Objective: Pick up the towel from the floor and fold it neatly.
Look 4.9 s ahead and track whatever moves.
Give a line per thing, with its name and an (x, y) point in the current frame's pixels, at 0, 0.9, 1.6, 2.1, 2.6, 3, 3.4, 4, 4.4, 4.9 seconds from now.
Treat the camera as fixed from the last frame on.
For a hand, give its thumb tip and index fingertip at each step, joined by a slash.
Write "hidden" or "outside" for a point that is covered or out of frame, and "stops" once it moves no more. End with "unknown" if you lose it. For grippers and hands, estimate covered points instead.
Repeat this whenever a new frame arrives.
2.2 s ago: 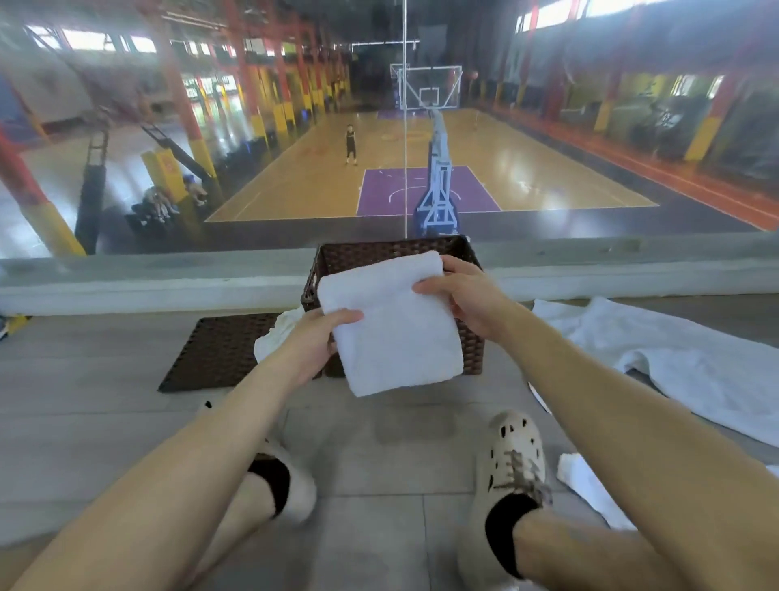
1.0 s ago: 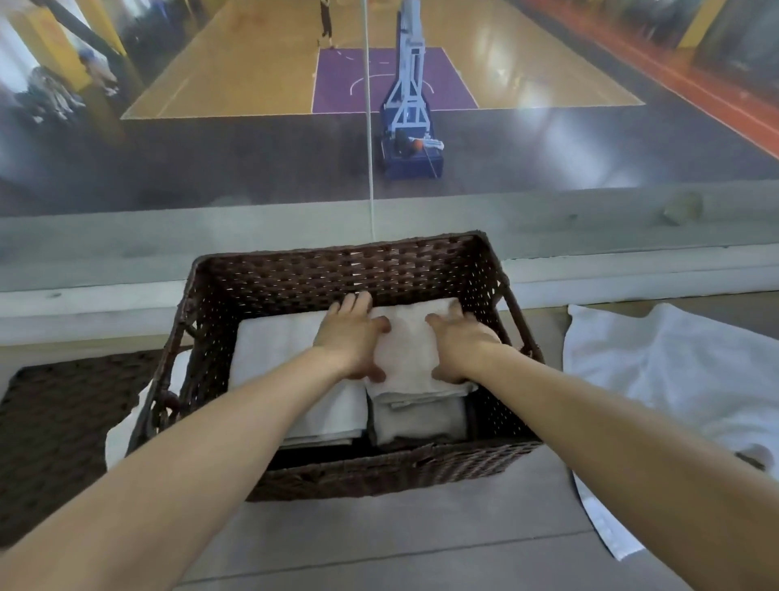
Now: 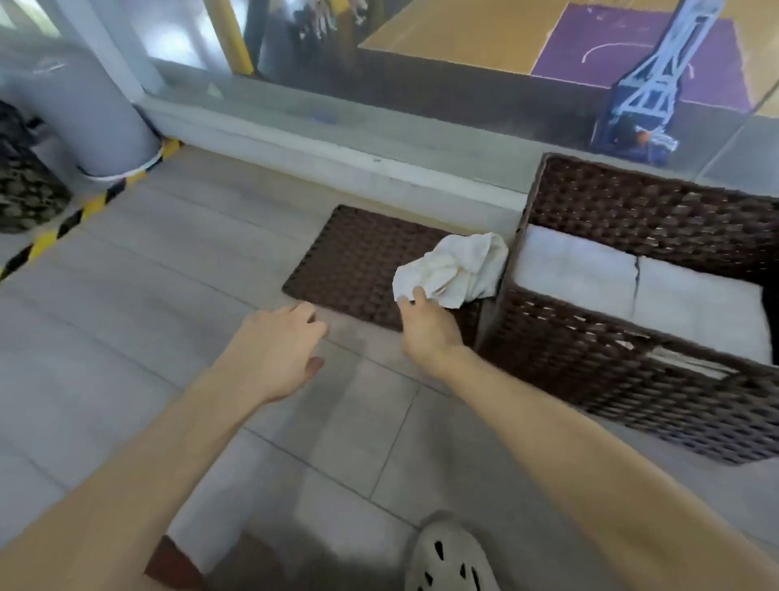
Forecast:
small white towel: (453, 271) (443, 314) (572, 382) (646, 443) (657, 511) (663, 497) (703, 567) (773, 535) outside outside
left hand: (325, 360)/(317, 335) (395, 348)/(360, 247) outside outside outside outside outside outside outside outside
right hand: (417, 331)/(407, 310) (505, 235)/(494, 226) outside outside outside outside outside unknown

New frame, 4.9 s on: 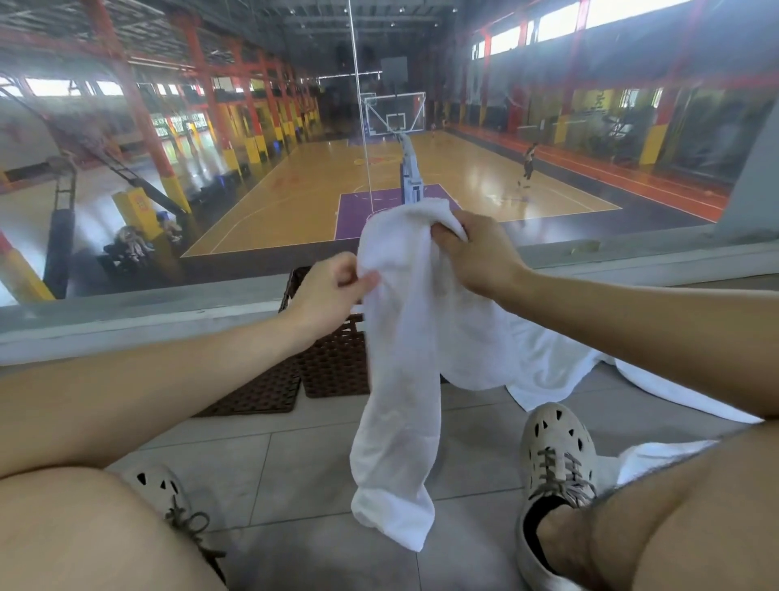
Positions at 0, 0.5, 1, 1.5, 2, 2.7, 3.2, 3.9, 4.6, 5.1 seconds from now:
small white towel: (411, 353) (415, 371) (358, 400) (395, 365) (366, 413) (422, 386) (397, 373) (351, 396) (370, 397) (381, 378)
left hand: (375, 272)/(375, 281) (363, 366)/(370, 367) (365, 295)/(365, 248) (356, 288)/(347, 289) (376, 302)/(371, 286) (381, 362)/(379, 351) (376, 317)/(370, 317) (368, 333)/(337, 332) (337, 364)/(308, 360) (308, 366)/(275, 364)
right hand: (441, 223)/(446, 248) (456, 274)/(485, 252) (374, 303)/(394, 314) (398, 261)/(413, 282) (372, 293)/(394, 306) (397, 269)/(401, 289) (410, 258)/(411, 276) (411, 342)/(399, 313) (406, 311)/(401, 310) (412, 281)/(410, 285)

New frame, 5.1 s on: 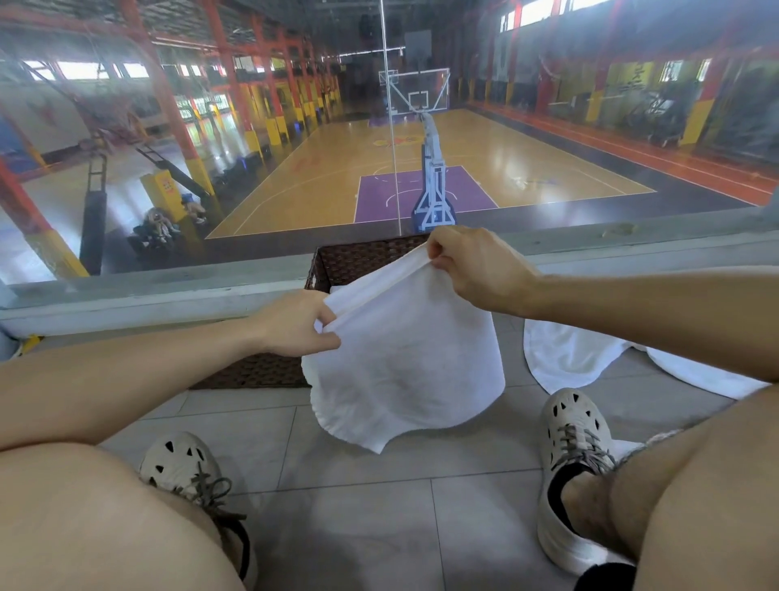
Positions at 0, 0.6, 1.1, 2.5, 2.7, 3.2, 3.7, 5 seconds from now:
small white towel: (408, 353) (380, 349) (365, 380) (397, 364) (373, 367) (377, 366) (395, 358) (405, 339)
left hand: (336, 339)/(304, 337) (342, 282)/(332, 275) (339, 289)/(348, 264) (311, 295)/(307, 297) (309, 287)/(302, 295) (308, 292)/(293, 302) (328, 287)/(311, 291) (341, 295)/(356, 305)
right hand: (441, 256)/(440, 260) (475, 314)/(473, 280) (388, 299)/(400, 298) (434, 320)/(456, 312) (448, 334)/(478, 318) (474, 299)/(486, 289) (515, 307)/(503, 309) (454, 273)/(446, 285)

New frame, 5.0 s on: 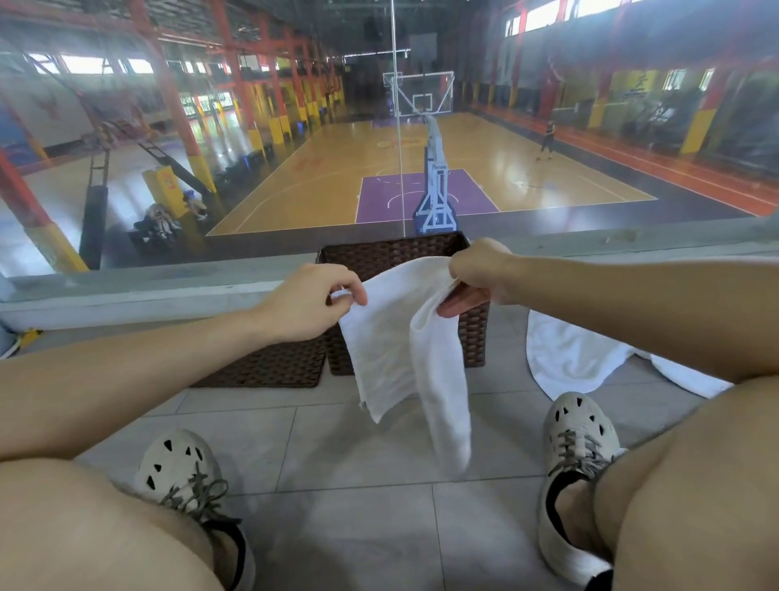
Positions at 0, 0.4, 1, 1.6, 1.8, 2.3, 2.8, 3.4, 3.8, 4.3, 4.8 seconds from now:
small white towel: (411, 341) (400, 360) (399, 359) (391, 389) (408, 366) (383, 365) (373, 362) (384, 358) (386, 443) (384, 448) (388, 454)
left hand: (347, 296)/(362, 306) (408, 334)/(389, 302) (364, 309)/(379, 305) (363, 310)/(379, 300) (374, 350)/(374, 294) (359, 285)/(358, 291) (358, 333)/(348, 290) (314, 388)/(323, 378) (351, 460)/(356, 453) (368, 506)/(373, 479) (382, 489)/(391, 464)
right hand: (463, 276)/(454, 287) (445, 277)/(425, 278) (431, 292)/(441, 297) (396, 318)/(421, 323) (405, 300)/(429, 309) (426, 290)/(443, 298) (376, 281)/(385, 279) (450, 332)/(439, 326) (472, 435)/(483, 444) (449, 444)/(468, 449) (441, 443)/(461, 451)

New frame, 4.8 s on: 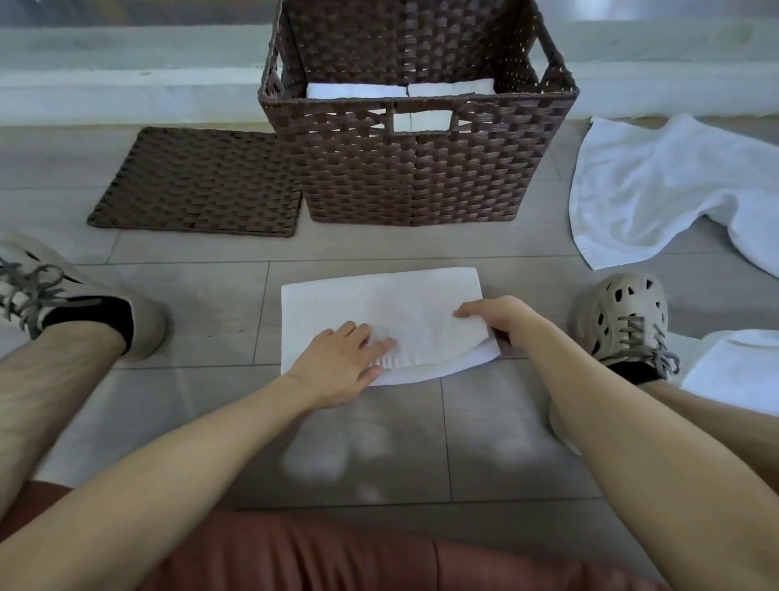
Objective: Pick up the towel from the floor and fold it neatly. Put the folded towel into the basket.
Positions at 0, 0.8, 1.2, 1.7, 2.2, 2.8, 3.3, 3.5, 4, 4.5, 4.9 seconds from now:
small white towel: (387, 325) (330, 333) (329, 335) (371, 235) outside (389, 60) (451, 82) (448, 98) (437, 74) stops
large white towel: (682, 183) (682, 183) (682, 183) (682, 183) (682, 183) (682, 183) (682, 183) (682, 183) (682, 183) (773, 149) outside
left hand: (379, 365)/(390, 336) (285, 304)/(284, 317) (285, 325)/(276, 326) (317, 205)/(323, 192) outside (342, 81)/(344, 82) (413, 114)/(408, 117) (419, 128)/(408, 72) (520, 57)/(513, 45) (550, 77)/(533, 78) (582, 104)/(575, 22)
right hand: (453, 318)/(473, 323) (369, 317)/(399, 330) (342, 306)/(348, 303) (410, 201)/(401, 173) outside (434, 56)/(430, 58) (491, 85)/(502, 52) (481, 116)/(474, 85) (631, 27)/(608, 32) (582, 222)/(589, 226) outside

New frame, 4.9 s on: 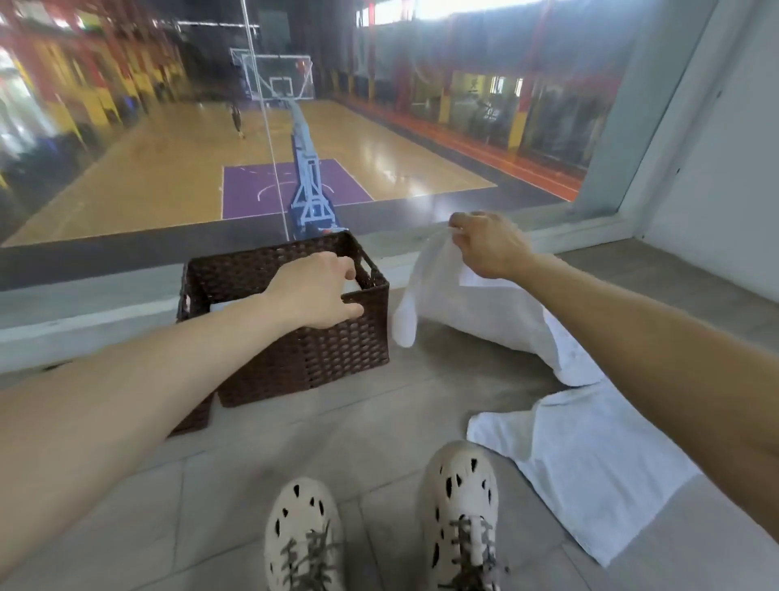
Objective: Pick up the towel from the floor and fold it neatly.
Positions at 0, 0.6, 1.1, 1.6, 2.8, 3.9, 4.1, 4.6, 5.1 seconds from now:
large white towel: (499, 305) (333, 355) (274, 477) (293, 468) (307, 514) (355, 321) (352, 287) (348, 255) (341, 281)
left hand: (366, 306)/(353, 271) (225, 261)/(221, 282) (129, 391)/(95, 368) (197, 401)/(160, 374) (273, 391)/(280, 390) (67, 66)/(46, 74) outside/(81, 9) (157, 31)/(137, 35) outside
right hand: (461, 232)/(461, 237) (339, 55)/(350, 96) (299, 312)/(337, 327) (416, 317)/(401, 339) (337, 324)/(278, 295) (344, 14)/(360, 28) outside outside outside

